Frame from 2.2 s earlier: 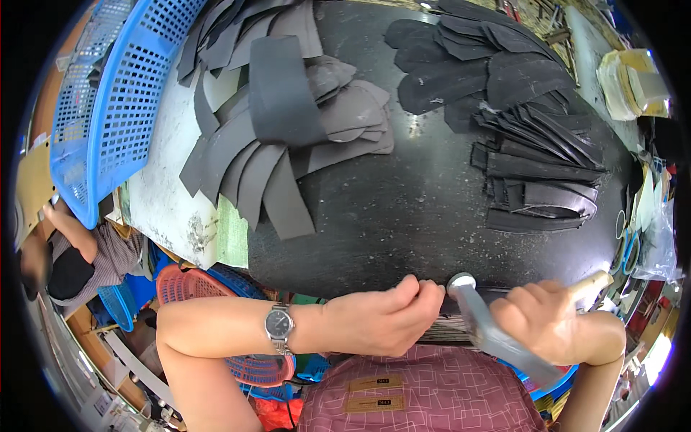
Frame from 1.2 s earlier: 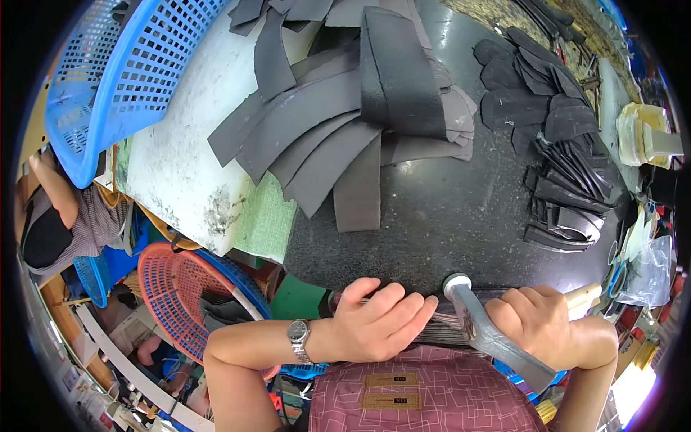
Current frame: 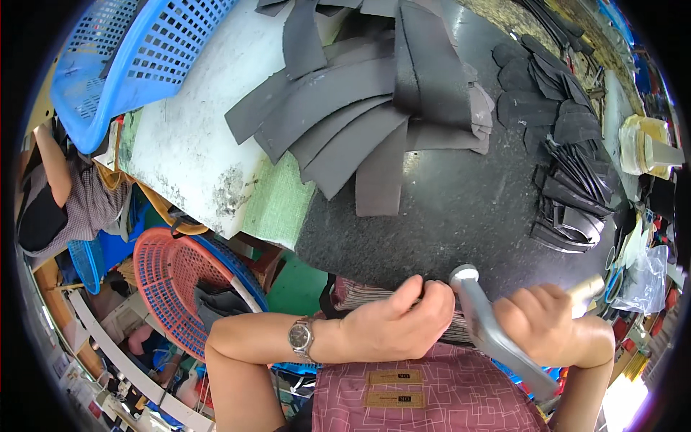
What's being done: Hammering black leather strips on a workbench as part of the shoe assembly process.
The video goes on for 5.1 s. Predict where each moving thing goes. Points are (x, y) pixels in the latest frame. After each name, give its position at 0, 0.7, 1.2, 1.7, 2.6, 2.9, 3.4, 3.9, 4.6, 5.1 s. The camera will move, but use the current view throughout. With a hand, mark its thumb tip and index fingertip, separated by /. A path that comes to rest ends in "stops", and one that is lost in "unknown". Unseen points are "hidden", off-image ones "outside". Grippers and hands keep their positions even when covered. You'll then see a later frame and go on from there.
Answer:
metal hammer with wooden handle: (491, 329) (508, 322) (502, 323) (489, 333) (516, 333) (533, 356) (544, 337) (555, 333) (534, 333) (522, 333)
black leather strip: (459, 302) (461, 306) (459, 303) (478, 300) (477, 299) (476, 261) (486, 266) (475, 274) (476, 281) (482, 293)
left hand: (430, 310)/(438, 295) (426, 311)/(440, 298) (427, 307)/(440, 297) (423, 316)/(431, 300) (498, 302)/(518, 275) (522, 297)/(548, 282) (520, 295)/(536, 291) (512, 297)/(525, 290) (490, 309)/(507, 291) (457, 313)/(479, 288)
right hand: (501, 326)/(501, 307) (503, 320)/(506, 300) (504, 321)/(506, 303) (500, 329)/(499, 310) (503, 339)/(514, 322) (527, 357)/(537, 346) (536, 338)/(549, 326) (555, 329)/(567, 322) (538, 329)/(549, 318) (526, 329)/(534, 314)

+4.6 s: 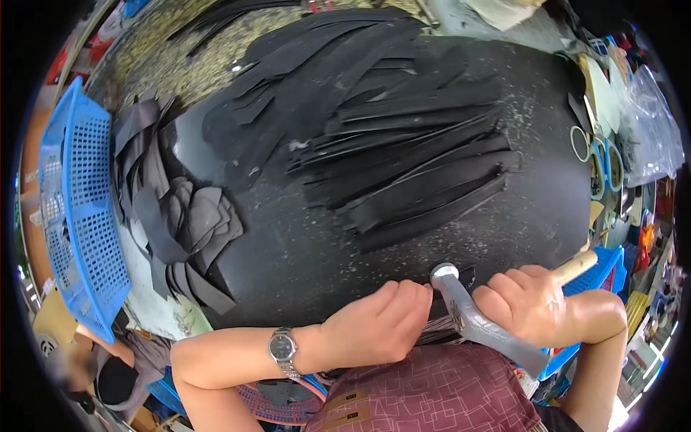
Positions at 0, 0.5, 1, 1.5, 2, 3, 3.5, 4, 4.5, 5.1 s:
metal hammer with wooden handle: (478, 324) (449, 336) (413, 342) (386, 354) (367, 353) (496, 262) (519, 262) (485, 340) stops
black leather strip: (378, 297) (385, 306) (356, 315) (360, 316) (373, 308) (432, 210) stops
black leather strip: hidden hidden hidden hidden hidden (329, 69) (362, 306) (352, 306) (336, 315) (348, 311)
left hand: (403, 320)/(412, 295) (362, 339)/(371, 309) (333, 344)/(337, 319) (326, 350)/(322, 328) (336, 358)/(335, 337) (400, 65)/(378, 40) (408, 312)/(427, 278) (424, 308)/(446, 286) (400, 290)/(426, 264) (424, 304)/(443, 281)
right hand: (491, 313)/(492, 299) (459, 326)/(452, 312) (418, 339)/(407, 324) (395, 348)/(379, 336) (372, 348)/(358, 337) (469, 268)/(482, 258) (497, 269)/(515, 257) (488, 328)/(492, 320) stops

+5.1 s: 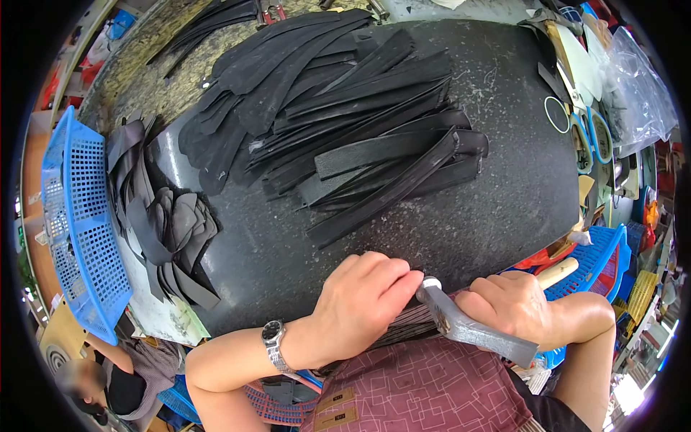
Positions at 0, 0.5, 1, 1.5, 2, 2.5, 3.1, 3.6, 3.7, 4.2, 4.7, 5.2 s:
metal hammer with wooden handle: (470, 328) (485, 304) (452, 327) (415, 336) (381, 335) (353, 346) (349, 345) (354, 347) (348, 346) (349, 350) (347, 355) (385, 296)
black leather strip: (322, 302) (336, 297) (347, 301) (359, 306) (331, 316) (310, 320) (318, 323) (317, 324) (322, 322) (324, 325) (337, 322) (330, 323)
left hand: (400, 293)/(415, 269) (399, 306)/(410, 282) (368, 320)/(374, 292) (337, 332)/(339, 306) (314, 339)/(311, 317) (307, 336)/(299, 324) (310, 333)/(308, 324) (310, 342)/(301, 325) (317, 341)/(306, 324) (313, 339)/(311, 329) (322, 351)/(317, 332) (319, 327)/(305, 310)
right hand: (467, 319)/(469, 305) (483, 301)/(478, 283) (467, 314)/(458, 297) (436, 322)/(419, 306) (392, 329)/(375, 317) (364, 339)/(341, 323) (365, 337)/(335, 322) (360, 337)/(336, 325) (357, 335)/(333, 323) (355, 336)/(330, 325) (357, 340)/(337, 336) (390, 305)/(364, 293)

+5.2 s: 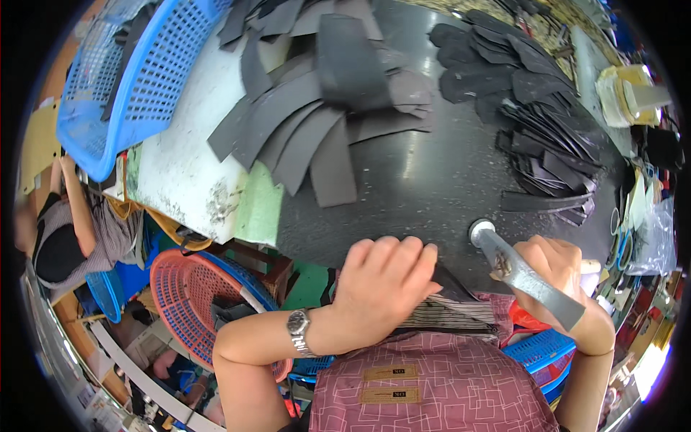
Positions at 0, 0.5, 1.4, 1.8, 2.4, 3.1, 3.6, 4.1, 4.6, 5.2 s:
metal hammer with wooden handle: (518, 274) (528, 351) (546, 311) (536, 313) (511, 311) (488, 304) (472, 299) (531, 267) (560, 286) (533, 330)
black leather strip: (448, 283) (463, 241) (451, 249) (441, 248) (468, 277) (441, 280) (427, 280) (495, 256) (545, 217) (545, 217)
black leather strip: hidden hidden hidden hidden hidden hidden hidden hidden (516, 52) (442, 254)
left hand: (422, 285)/(431, 260) (516, 275)/(544, 262) (494, 290)/(508, 270) (477, 288)/(487, 269) (434, 287)/(448, 266) (399, 284)/(411, 255) (388, 293)/(404, 262) (457, 254)/(461, 244) (548, 70)/(531, 53) (487, 296)/(504, 275)
right hand: (507, 285)/(509, 265) (519, 348)/(523, 334) (545, 312)/(556, 300) (535, 309)/(547, 295) (521, 306)/(527, 288) (495, 298)/(500, 278) (480, 293)/(478, 271) (510, 273)/(525, 252) (538, 284)/(555, 278) (531, 329)/(538, 315)

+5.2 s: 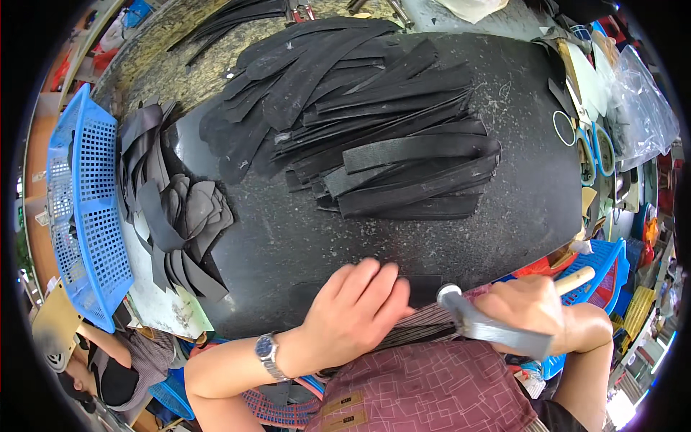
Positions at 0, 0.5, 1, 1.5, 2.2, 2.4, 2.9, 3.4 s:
metal hammer with wooden handle: (486, 325) (486, 327) (478, 326) (457, 323) (400, 323) (384, 326) (354, 331) (346, 335)
black leather strip: (318, 300) (334, 298) (338, 292) (365, 301) (347, 311) (331, 313) (307, 316) (318, 312)
left hand: (403, 312)/(402, 291) (406, 312)/(424, 290) (398, 319)/(407, 292) (363, 319)/(368, 294) (321, 329)/(317, 305) (311, 328)/(304, 305) (299, 320)/(291, 306) (312, 331)/(300, 312)
right hand: (484, 323)/(484, 307) (487, 328)/(489, 312) (489, 319)/(488, 301) (463, 318)/(455, 302) (412, 319)/(388, 301) (393, 319)/(367, 301) (366, 328)/(342, 307) (358, 326)/(330, 310)

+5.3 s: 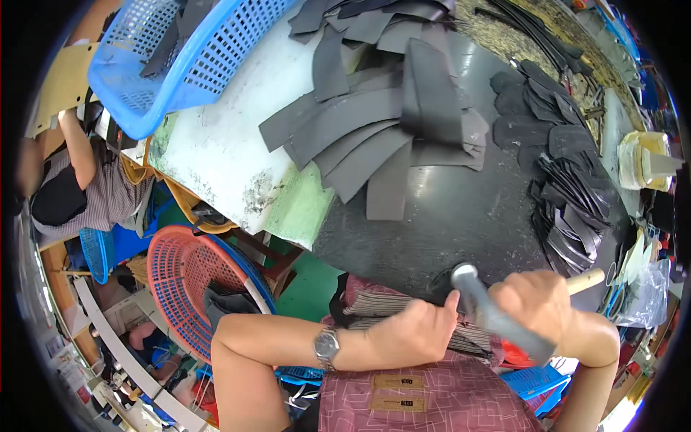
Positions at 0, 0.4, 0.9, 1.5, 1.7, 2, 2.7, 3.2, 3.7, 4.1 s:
metal hammer with wooden handle: (497, 318) (502, 357) (535, 348) (551, 338) (548, 333) (547, 335) (523, 342) (506, 340) (496, 337) (477, 340)
black leather strip: (453, 289) (517, 273) (486, 282) (478, 285) (473, 287) (472, 292) (479, 304) (477, 305) (468, 300) (473, 299)
left hand: (439, 317)/(443, 297) (525, 297)/(538, 266) (516, 306)/(538, 295) (510, 308)/(525, 300) (509, 309)/(519, 300) (496, 314)/(515, 300) (465, 319)/(486, 300) (442, 318)/(459, 296) (420, 319)/(436, 295) (410, 319)/(432, 294)
right hand: (495, 316)/(491, 294) (495, 358)/(502, 346) (531, 346)/(542, 336) (544, 340)/(554, 326) (549, 333)/(560, 321) (545, 335)/(556, 323) (527, 338)/(536, 320) (515, 338)/(521, 319) (502, 332)/(507, 315) (490, 333)/(497, 318)

